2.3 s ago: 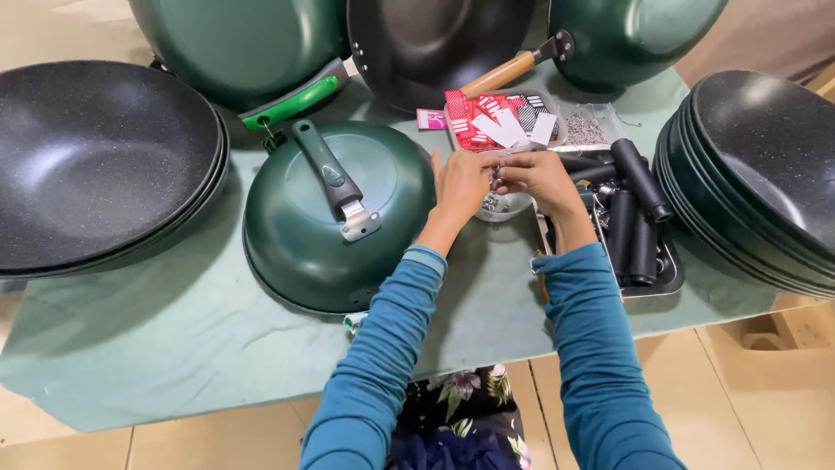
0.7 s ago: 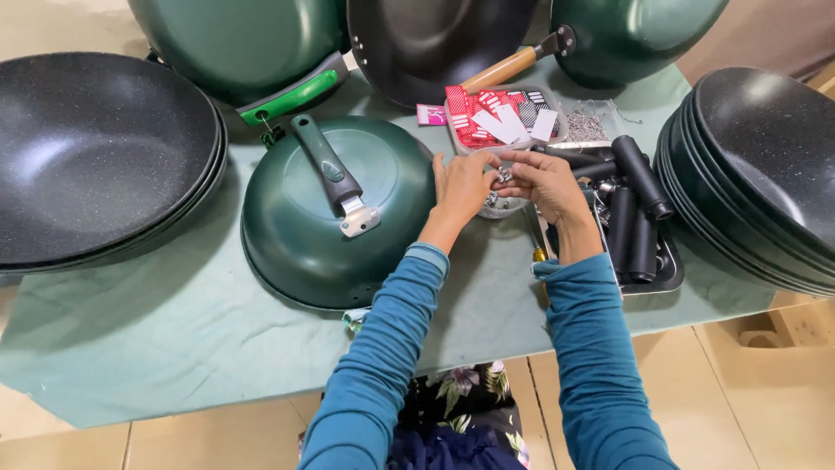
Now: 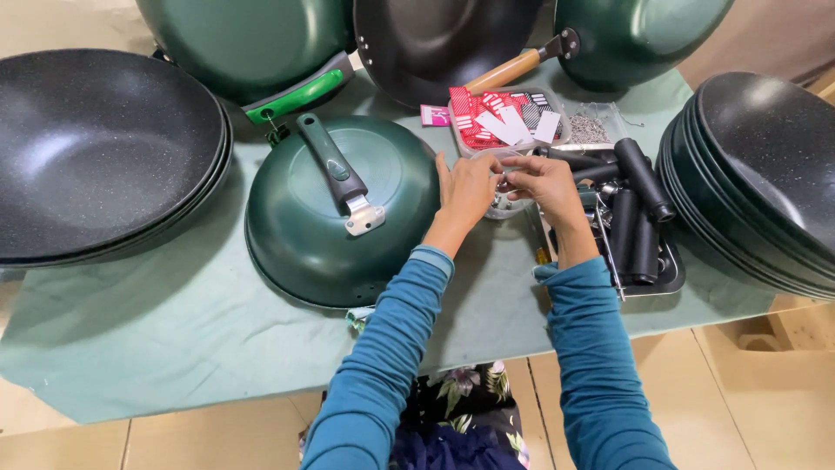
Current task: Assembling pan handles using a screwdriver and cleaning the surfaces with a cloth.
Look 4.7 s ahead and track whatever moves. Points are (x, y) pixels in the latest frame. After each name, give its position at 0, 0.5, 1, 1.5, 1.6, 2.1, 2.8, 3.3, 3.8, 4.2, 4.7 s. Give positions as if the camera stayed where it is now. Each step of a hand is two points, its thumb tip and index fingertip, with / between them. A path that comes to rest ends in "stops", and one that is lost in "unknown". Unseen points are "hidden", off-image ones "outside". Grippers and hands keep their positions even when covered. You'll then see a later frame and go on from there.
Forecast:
dark pan handle with metal bracket: (338, 171) (338, 171) (338, 175) (351, 177) (366, 186) (391, 207) (400, 340) (425, 359) (427, 365) (410, 368) (402, 372)
small patterned cloth: (357, 320) (357, 320) (357, 320) (357, 320) (357, 320) (357, 320) (357, 320) (357, 320) (391, 333) (415, 321) (415, 321)
left hand: (497, 179)/(496, 173) (489, 180)/(494, 176) (327, 200)/(358, 183) (344, 179)/(367, 168) (350, 184)/(375, 167) (371, 236)/(360, 182) (315, 318)/(331, 308) (338, 310)/(332, 299) (327, 290)/(335, 291) (353, 289)/(374, 301) (353, 287)/(371, 301)
right hand: (506, 177)/(505, 160) (497, 156)/(495, 141) (479, 155)/(470, 142) (455, 185)/(448, 165) (451, 190)/(440, 172) (419, 232)/(418, 208) (413, 386)/(410, 396) (434, 409)/(423, 414) (437, 419)/(425, 392) (424, 423)/(418, 380) (406, 428)/(410, 366)

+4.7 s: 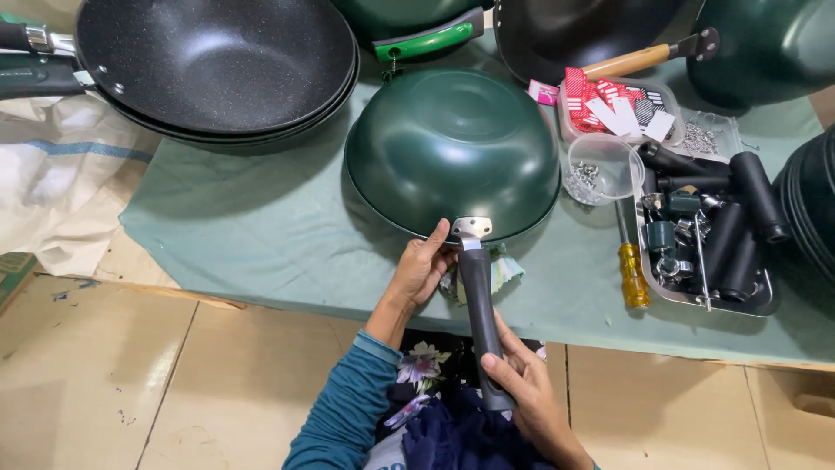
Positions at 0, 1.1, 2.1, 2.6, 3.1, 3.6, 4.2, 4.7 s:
left hand: (447, 223)/(459, 243) (463, 236)/(465, 227) (463, 235)/(466, 232) (463, 233)/(465, 233) (462, 233)/(465, 234) (465, 232)/(460, 225) stops
right hand: (483, 356)/(487, 308) (482, 355)/(488, 309) (477, 355)/(483, 309) (472, 353)/(479, 308) (470, 354)/(478, 307) (556, 276)/(545, 259) (582, 267)/(564, 254) (565, 258)/(567, 249)

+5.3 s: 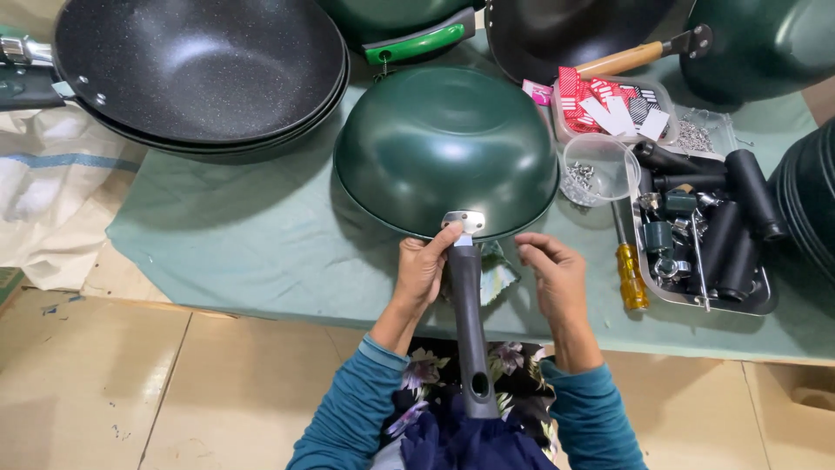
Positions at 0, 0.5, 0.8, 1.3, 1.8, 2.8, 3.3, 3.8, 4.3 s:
right hand: (521, 247)/(519, 235) (456, 224)/(465, 199) (457, 225)/(459, 204) (458, 220)/(461, 199) (460, 222)/(465, 198) (471, 240)/(483, 202) (472, 242)/(481, 209) (506, 256)/(511, 225) (571, 286)/(560, 271)

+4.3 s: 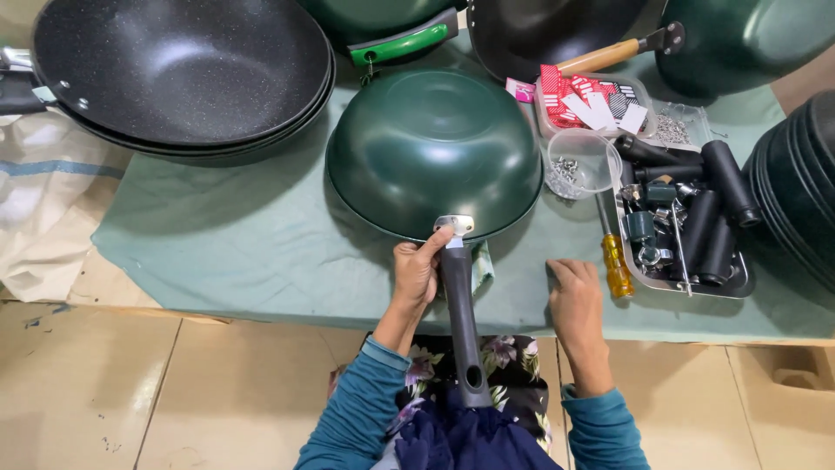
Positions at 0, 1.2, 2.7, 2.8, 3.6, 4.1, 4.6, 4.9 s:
small metal nut: (552, 265) hidden (452, 228) (454, 230) (457, 227) hidden hidden hidden
right hand: (560, 277)/(548, 264) (454, 223)/(440, 221) (457, 230)/(445, 214) (467, 226)/(456, 222) (486, 213)/(453, 215) (454, 220)/(451, 223) stops

